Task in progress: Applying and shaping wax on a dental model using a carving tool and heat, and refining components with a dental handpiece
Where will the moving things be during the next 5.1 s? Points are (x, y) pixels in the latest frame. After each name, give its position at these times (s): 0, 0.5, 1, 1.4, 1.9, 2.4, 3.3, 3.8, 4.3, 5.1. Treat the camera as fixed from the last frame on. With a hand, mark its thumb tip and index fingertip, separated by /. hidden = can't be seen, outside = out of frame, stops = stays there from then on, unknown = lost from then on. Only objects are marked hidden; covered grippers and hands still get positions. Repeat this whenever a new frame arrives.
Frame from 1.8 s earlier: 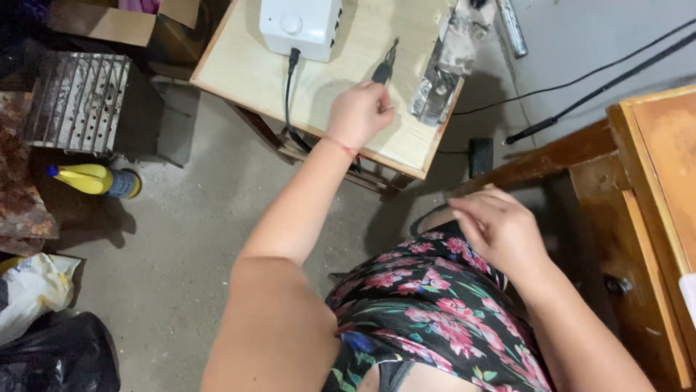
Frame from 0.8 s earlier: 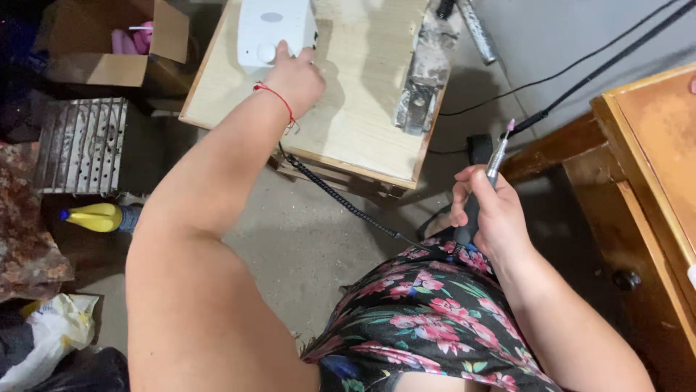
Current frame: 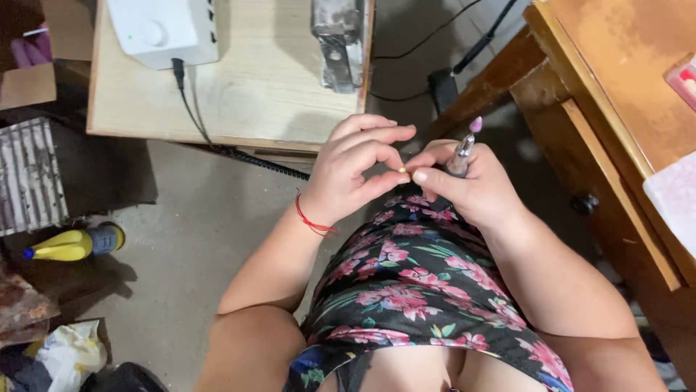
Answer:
dental handpiece with purple bur: (455, 170) (470, 166) (471, 160) (457, 176) stops
small artificial tooth: (402, 170) (434, 166) (428, 164) (434, 172) (436, 176) (434, 174) (437, 173) (434, 173) (436, 170) (434, 167)
left hand: (413, 179)/(401, 167) (432, 168)/(436, 157) (428, 165)/(428, 156) (436, 175)/(436, 162) (438, 177)/(438, 168) (438, 177)/(435, 168) (440, 173)/(438, 165) stops
right hand: (415, 176)/(414, 171) (434, 166)/(437, 175) (446, 168)/(450, 145) (422, 192)/(446, 185) (426, 189)/(444, 185) (425, 186)/(442, 182) (429, 183)/(453, 179) (428, 182)/(447, 177) (424, 177)/(442, 180) (424, 172)/(443, 180)

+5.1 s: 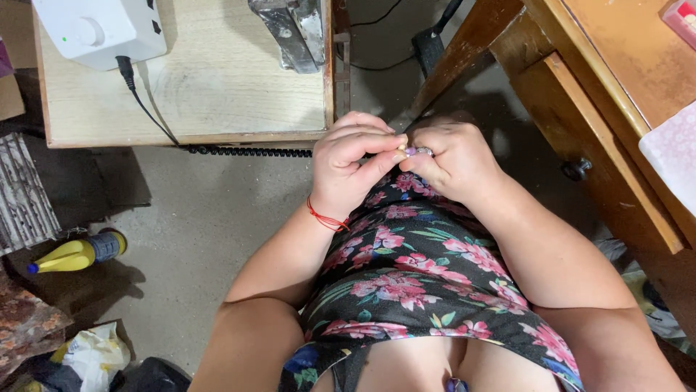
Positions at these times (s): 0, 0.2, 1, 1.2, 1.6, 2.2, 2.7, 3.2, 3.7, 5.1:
dental handpiece with purple bur: (426, 151) (428, 149) (426, 150) (427, 148) (426, 149) (425, 153) (424, 155) (447, 142) (439, 157) (393, 154)
left hand: (406, 151)/(404, 142) (406, 153)/(404, 142) (402, 151)/(402, 142) (403, 151)/(405, 142) (402, 151)/(405, 142) (404, 155)/(405, 146) (402, 154)/(402, 146) (401, 147)/(403, 139) (405, 155)/(408, 148) (135, 75)/(153, 68)
right hand: (393, 154)/(417, 159) (394, 159)/(425, 159) (396, 159)/(422, 155) (397, 160)/(423, 155) (395, 162)/(421, 156) (394, 163)/(413, 160) (394, 162)/(409, 160) (406, 149)/(411, 152) (409, 156)/(410, 155) (377, 116)/(377, 109)

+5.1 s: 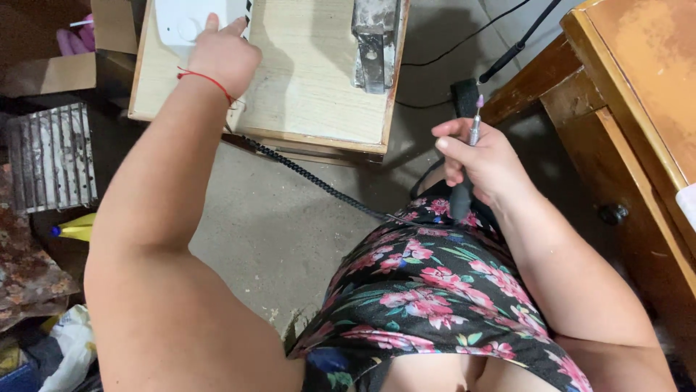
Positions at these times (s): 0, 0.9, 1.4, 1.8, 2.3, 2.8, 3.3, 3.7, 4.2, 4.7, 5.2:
dental handpiece with purple bur: (467, 169) (281, 80) (329, 78) (519, 169) hidden hidden hidden hidden hidden hidden hidden
left hand: (231, 75)/(244, 73) (290, 112)/(285, 105) (302, 85)/(303, 82) outside outside outside outside outside outside outside outside
right hand: (438, 142)/(439, 137) (491, 174)/(475, 132) outside outside outside outside outside outside outside outside outside

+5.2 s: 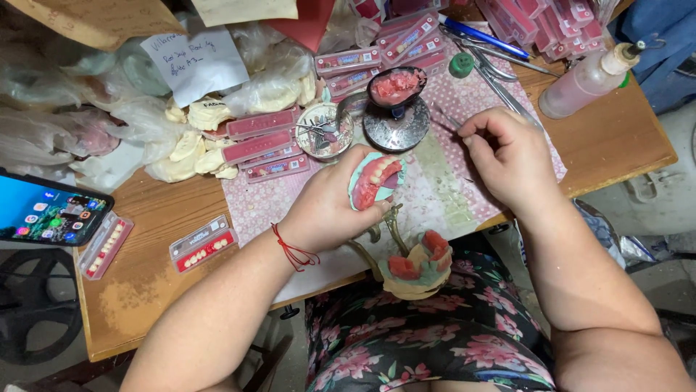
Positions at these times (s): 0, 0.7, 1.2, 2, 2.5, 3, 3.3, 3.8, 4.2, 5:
small piece of pink wax: hidden hidden hidden (418, 49) (405, 64) (403, 61) (398, 87) hidden hidden hidden

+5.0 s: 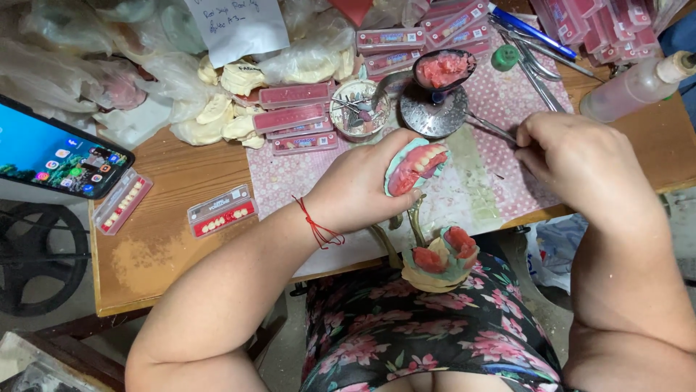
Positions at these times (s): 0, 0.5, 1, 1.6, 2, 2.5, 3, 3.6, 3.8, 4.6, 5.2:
metal wax carving tool: (502, 134) (557, 139) (505, 114) (505, 122) stops
left hand: (416, 197)/(419, 146) (415, 193)/(415, 147) (426, 193)/(419, 147) (419, 188)/(412, 152) (422, 185)/(414, 149) stops
right hand: (526, 152)/(531, 147) (533, 150)/(542, 132) (509, 109)/(500, 109) (510, 120)/(495, 112) stops

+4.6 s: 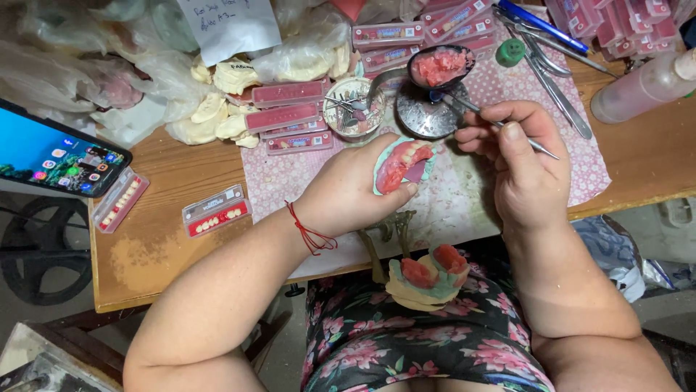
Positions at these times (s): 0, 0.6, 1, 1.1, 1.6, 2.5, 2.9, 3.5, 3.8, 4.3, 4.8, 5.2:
articulator with wax denture models: (413, 222) (412, 221) (413, 221) (414, 221) (415, 220) (414, 216) (412, 218) (412, 218) (410, 217) (321, 240) (241, 300) (250, 297)
metal wax carving tool: (501, 125) (501, 124) (497, 126) (497, 127) (498, 134) (456, 185) (457, 191) (549, 140) (533, 107) (504, 121) (490, 150) (490, 150)
left hand: (412, 189)/(407, 153) (413, 188)/(407, 152) (412, 189)/(407, 153) (413, 187)/(406, 158) (413, 188)/(410, 151) (410, 185)/(410, 147) (411, 185)/(407, 146) (407, 186)/(408, 150) (408, 187)/(407, 152) (329, 201)/(320, 152) (235, 267)/(222, 237) (241, 270)/(225, 228)
right hand: (507, 127)/(491, 115) (508, 126)/(492, 115) (506, 128)/(491, 115) (506, 127)/(491, 116) (508, 146)/(491, 117) (477, 203)/(457, 188) (480, 205)/(452, 191) (547, 137)/(537, 121) (528, 107)/(521, 97) (515, 134)/(512, 123) (361, 210)/(357, 205) (274, 183)/(270, 177)

